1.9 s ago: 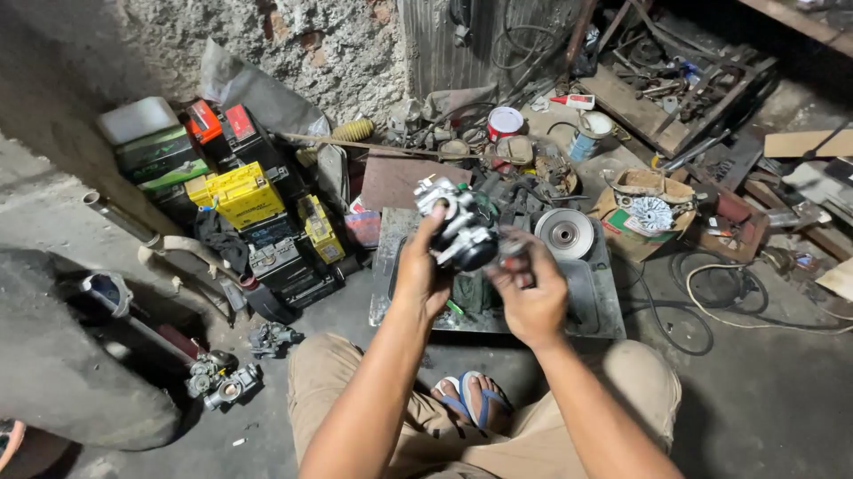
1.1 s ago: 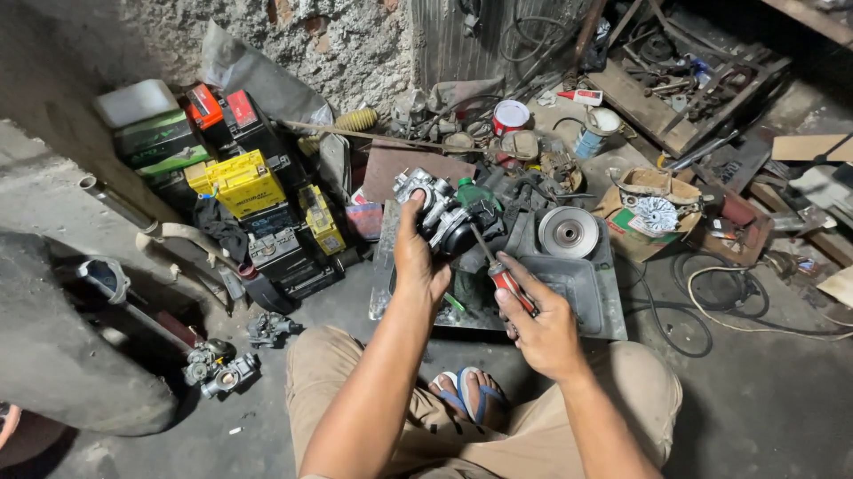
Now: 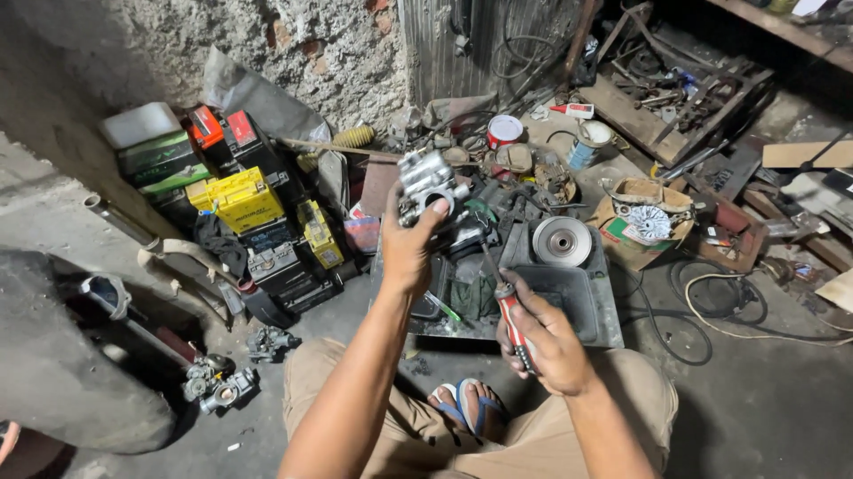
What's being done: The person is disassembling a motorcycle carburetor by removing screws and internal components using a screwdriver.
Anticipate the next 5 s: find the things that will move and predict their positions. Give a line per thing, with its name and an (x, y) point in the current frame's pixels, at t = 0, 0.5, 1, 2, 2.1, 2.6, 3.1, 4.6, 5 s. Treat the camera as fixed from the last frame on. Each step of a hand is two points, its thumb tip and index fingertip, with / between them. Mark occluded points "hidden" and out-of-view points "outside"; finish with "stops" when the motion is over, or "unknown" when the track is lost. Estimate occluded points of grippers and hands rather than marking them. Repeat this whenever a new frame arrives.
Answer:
silver carburetor with black cap: (437, 197) (430, 212) (424, 240) (429, 205) (431, 207) (428, 219) stops
screwdriver with stars-and-stripes handle: (507, 298) (514, 283) (521, 293) (536, 244) (537, 246) (525, 251) (523, 247) (529, 252) (531, 252)
left hand: (447, 200)/(408, 179) (434, 201)/(403, 199) (425, 223)/(393, 227) (418, 200)/(403, 197) (422, 204)/(402, 200) (409, 209)/(414, 209) (411, 207)/(415, 209) (413, 211)/(406, 221) (409, 216)/(401, 216)
right hand: (519, 307)/(501, 272) (551, 300)/(539, 278) (551, 309)/(550, 301) (571, 264)/(571, 246) (578, 258)/(571, 250) (581, 264)/(568, 252) (572, 266)/(577, 235) (595, 262)/(581, 253) (568, 276)/(583, 253)

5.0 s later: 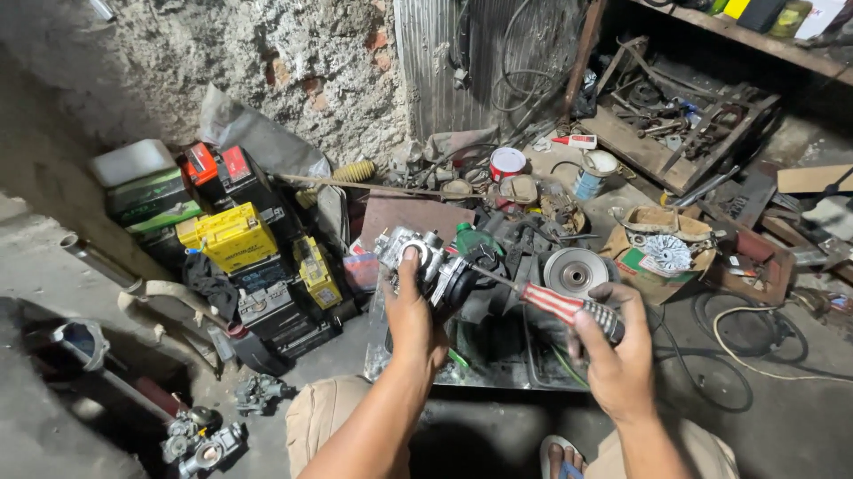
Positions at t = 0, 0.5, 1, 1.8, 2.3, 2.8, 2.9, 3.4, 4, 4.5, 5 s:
right hand: (580, 321)/(594, 295) (588, 313)/(584, 301) (596, 306)/(581, 297) (572, 324)/(580, 299) (584, 315)/(587, 295) (584, 308)/(577, 296) (569, 320)/(585, 289) (581, 312)/(578, 294) (583, 318)/(592, 293) (580, 308)/(579, 287) (584, 319)/(587, 295)

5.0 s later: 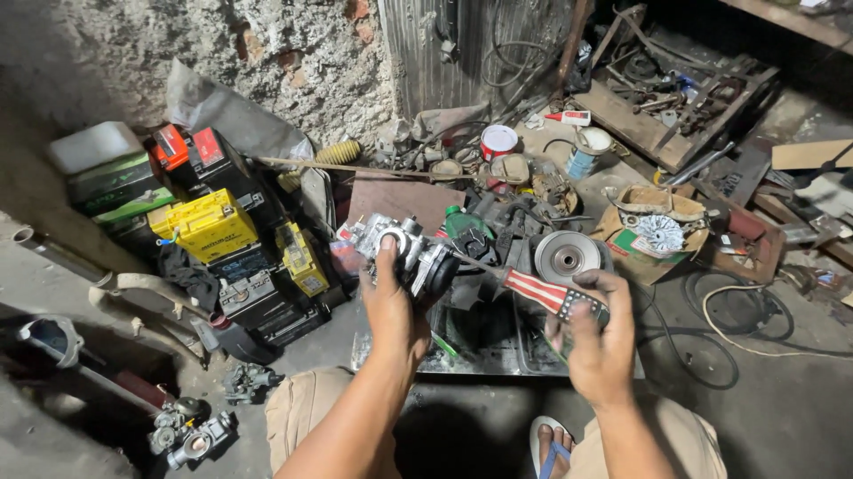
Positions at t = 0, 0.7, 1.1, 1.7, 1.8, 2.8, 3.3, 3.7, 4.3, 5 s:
right hand: (577, 306)/(581, 279) (578, 300)/(577, 283) (566, 314)/(586, 281) (588, 306)/(570, 276) (578, 306)/(568, 278) (592, 306)/(576, 281) (551, 319)/(568, 280) (589, 303)/(569, 281) (600, 298)/(565, 285) (566, 303)/(565, 282)

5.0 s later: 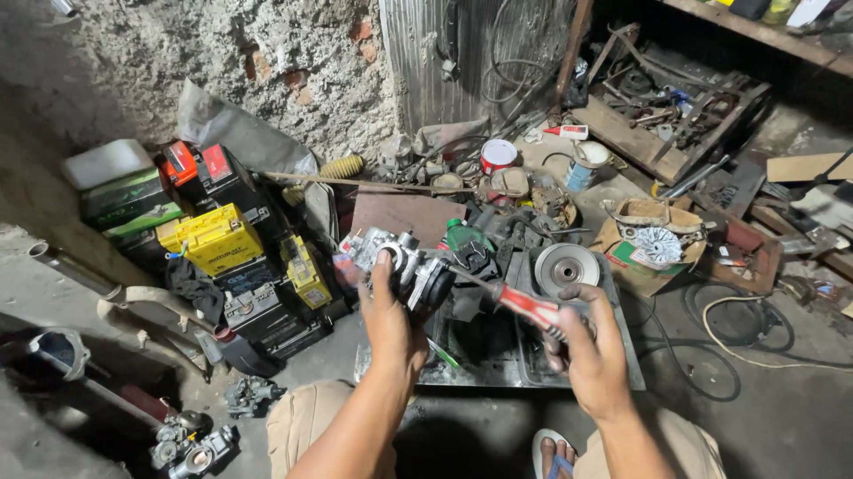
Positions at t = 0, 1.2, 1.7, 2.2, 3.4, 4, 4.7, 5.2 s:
left hand: (381, 261)/(388, 254) (385, 264)/(384, 257) (383, 260)/(386, 254) (382, 264)/(387, 257) (395, 247)/(372, 268) (392, 248)/(372, 268) (390, 249)/(373, 268) (390, 260)/(411, 259)
right hand: (565, 315)/(563, 295) (578, 307)/(565, 295) (573, 304)/(554, 295) (555, 319)/(566, 289) (574, 305)/(581, 278) (575, 306)/(575, 278) (575, 304)/(562, 292) (529, 342)/(526, 314)

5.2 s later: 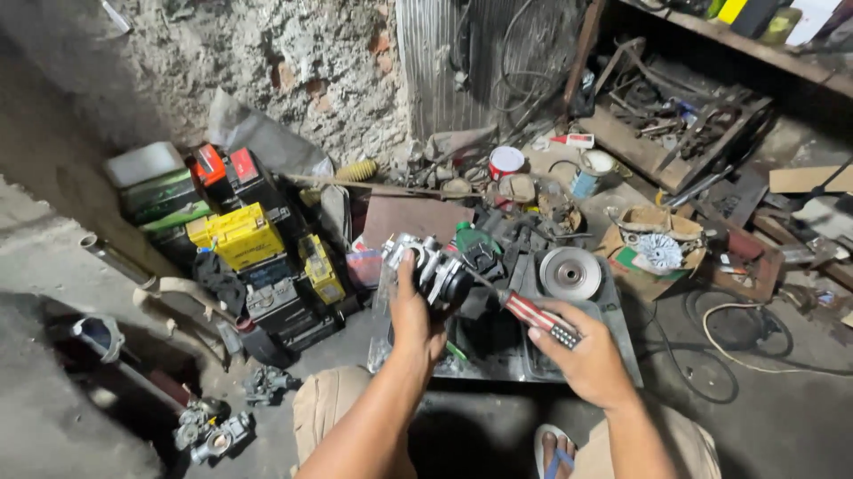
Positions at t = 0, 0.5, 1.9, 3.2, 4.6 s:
silver carburetor with black cap: (428, 271) (426, 271) (434, 271) (456, 259) (483, 230)
screwdriver with stars-and-stripes handle: (517, 305) (512, 305) (488, 260) (527, 276) (555, 287)
left hand: (406, 257)/(425, 256) (402, 255)/(421, 254) (416, 245)/(425, 262) (430, 242)/(436, 248) (462, 203)/(485, 212)
right hand: (536, 337)/(534, 310) (530, 330)/(526, 315) (468, 264)/(486, 281) (498, 275)/(506, 292) (549, 307)/(560, 276)

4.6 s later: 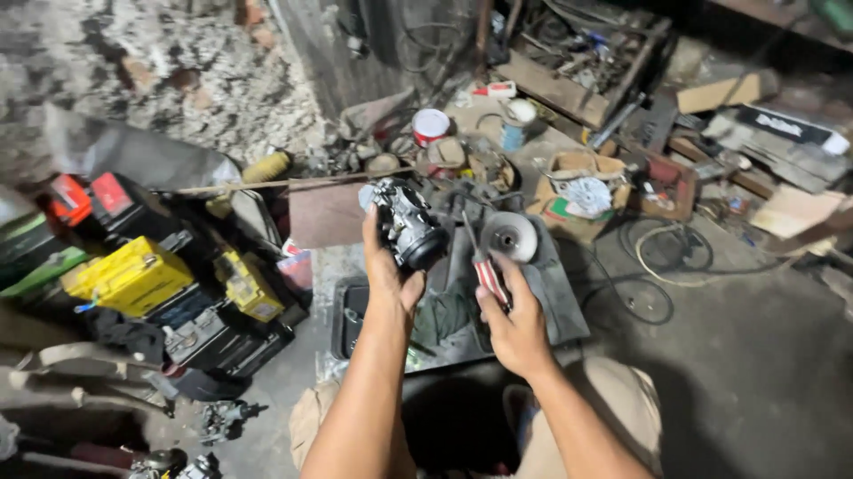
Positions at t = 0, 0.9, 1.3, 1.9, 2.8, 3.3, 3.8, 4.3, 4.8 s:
silver carburetor with black cap: (403, 224) (371, 236) (375, 233) (381, 228) (382, 238) (372, 247) (379, 240) (419, 254) (425, 245)
screwdriver with stars-and-stripes handle: (485, 269) (458, 302) (460, 298) (461, 293) (462, 309) (464, 295) (492, 293) (483, 278) (490, 277)
left hand: (372, 201)/(402, 203) (360, 230)/(376, 232) (362, 227)/(380, 227) (366, 220)/(386, 224) (388, 231)/(388, 229) (359, 237)/(380, 240) (382, 239)/(392, 241) (443, 266)/(428, 247) (453, 266)/(422, 237)
right hand: (483, 291)/(489, 255) (464, 321)/(455, 284) (468, 317)/(459, 283) (468, 310)/(459, 276) (461, 320)/(454, 287) (475, 321)/(479, 294) (489, 305)/(489, 295) (449, 294)/(457, 292) (444, 295)/(461, 289)

